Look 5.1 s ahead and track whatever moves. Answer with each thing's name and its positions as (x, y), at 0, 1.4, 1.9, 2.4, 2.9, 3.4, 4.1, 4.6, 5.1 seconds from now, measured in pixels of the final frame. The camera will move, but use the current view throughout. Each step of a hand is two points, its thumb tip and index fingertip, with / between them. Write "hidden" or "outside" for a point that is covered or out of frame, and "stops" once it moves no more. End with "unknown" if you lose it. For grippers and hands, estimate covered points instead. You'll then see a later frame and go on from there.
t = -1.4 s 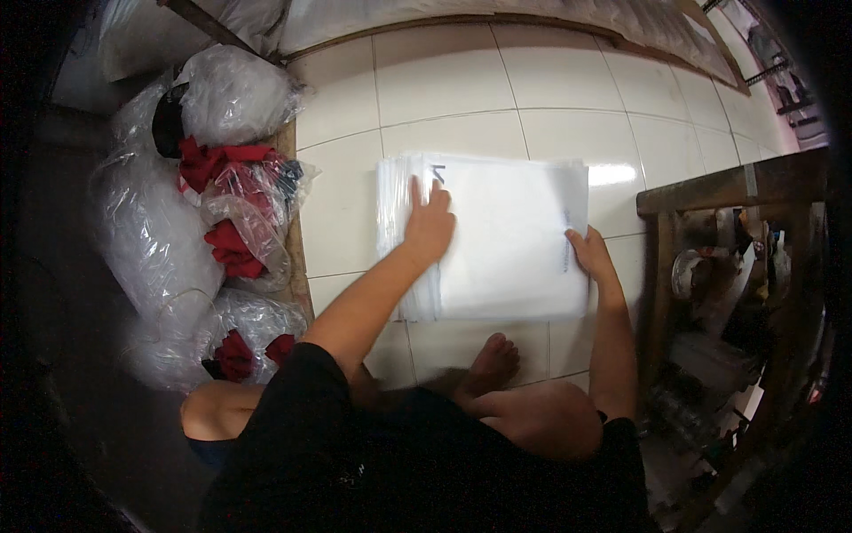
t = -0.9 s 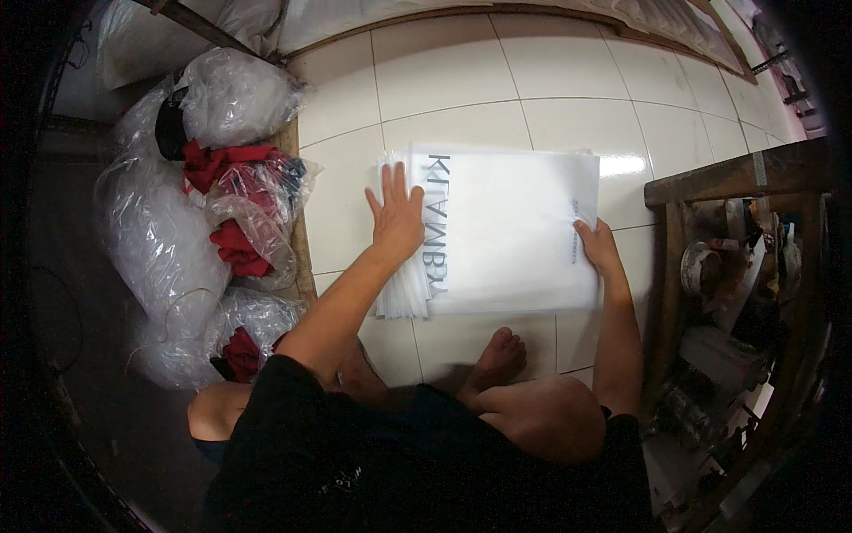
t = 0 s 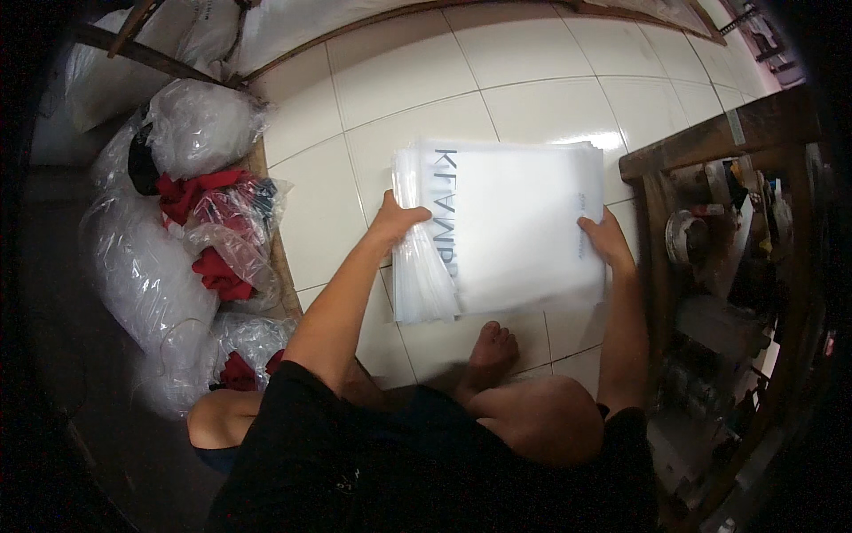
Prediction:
stack of frosted white KLAMBY plastic bags: (501, 229) (455, 242) (492, 209) (455, 223) (462, 224) (489, 210) (544, 210) (491, 225) (493, 204)
left hand: (429, 212)/(405, 197) (438, 229)/(416, 210) (476, 250)/(426, 206) (484, 248)/(467, 205) (470, 242)/(456, 200) (485, 247)/(465, 197) (490, 253)/(453, 200) (498, 254)/(454, 189) (499, 251)/(450, 198)
right hand: (581, 219)/(584, 204) (469, 240)/(488, 211) (540, 235)/(543, 204) (419, 282)/(422, 163) (417, 274)/(444, 127) (446, 229)/(505, 68) (374, 266)/(388, 144) (458, 200)/(516, 56) (426, 225)/(460, 73)

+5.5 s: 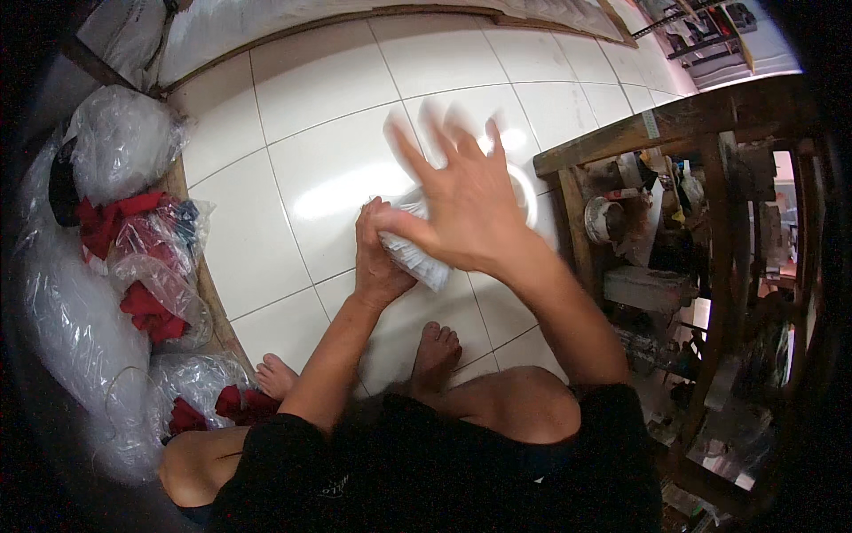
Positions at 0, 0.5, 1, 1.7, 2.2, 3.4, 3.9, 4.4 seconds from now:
stack of frosted white KLAMBY plastic bags: (423, 247) (457, 215) (449, 211) (448, 209) (455, 209) (404, 227) (392, 233) (404, 238)
left hand: (431, 253)/(381, 209) (426, 249)/(383, 202) (423, 250)/(379, 198) (426, 249)/(381, 200) (423, 251)/(383, 202) (344, 200)/(321, 187) (347, 224)/(306, 178) (342, 224)/(305, 180)
right hand: (379, 232)/(412, 96) (481, 127)/(544, 38) (420, 180)/(462, 60) (428, 165)/(484, 60) (433, 170)/(489, 49) (469, 227)/(468, 221) (418, 238)/(421, 211) (452, 252)/(449, 245)

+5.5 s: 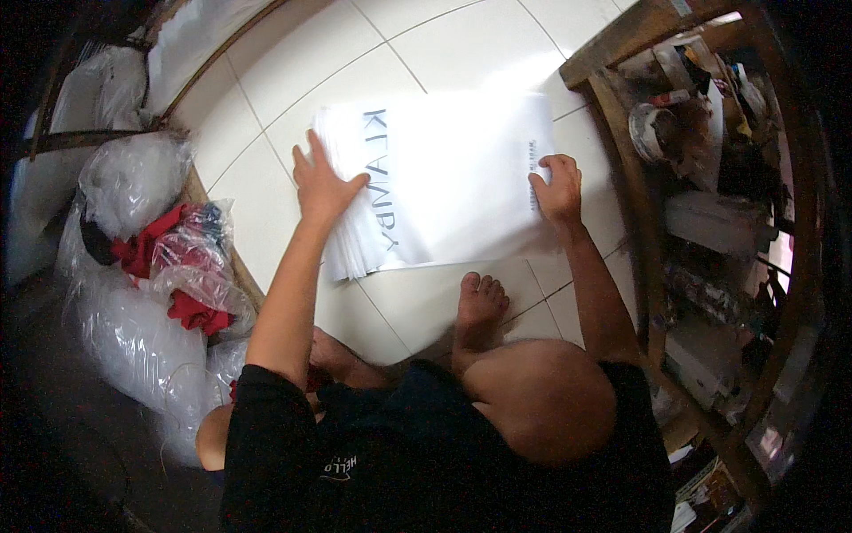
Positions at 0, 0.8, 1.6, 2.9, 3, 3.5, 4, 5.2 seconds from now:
stack of frosted white KLAMBY plastic bags: (439, 184) (435, 179) (426, 173) (430, 177) (425, 176) (423, 173) (403, 179) (300, 65)
left hand: (357, 179)/(304, 132) (372, 178)/(353, 135) (408, 194)/(369, 168) (426, 241)/(421, 265) (431, 243)/(416, 258) (406, 228)/(399, 239) (331, 211)/(336, 205) (246, 209)/(222, 170)
right hand: (534, 179)/(544, 163) (477, 214)/(492, 169) (485, 189)/(498, 145) (406, 118)/(402, 91) (402, 119)/(396, 93) (399, 110)/(396, 96) (389, 103)/(395, 100) (514, 26)/(499, 1)

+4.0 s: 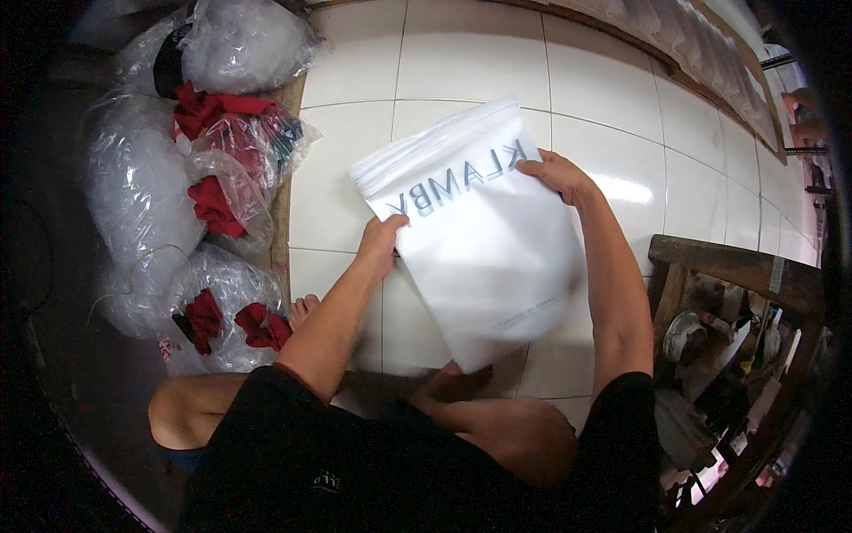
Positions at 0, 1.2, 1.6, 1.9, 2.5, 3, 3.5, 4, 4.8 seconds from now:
stack of frosted white KLAMBY plastic bags: (479, 237) (522, 128) (529, 123) (504, 221) (570, 228) (558, 220) (524, 232) (546, 250) (537, 247)
left hand: (404, 219)/(408, 214) (364, 194)/(372, 143) (469, 191)/(472, 156) (444, 272)/(451, 238) (516, 290)/(520, 269) (495, 291)/(501, 271) (466, 309)/(477, 286) (463, 302)/(469, 282) (469, 280)/(473, 259)
right hand: (515, 168)/(517, 166) (672, 235)/(676, 200) (620, 223)/(633, 192) (527, 276)/(555, 254) (561, 309)/(582, 288) (554, 312)/(588, 292) (551, 316)/(572, 301) (531, 318)/(553, 295) (553, 302)/(589, 298)

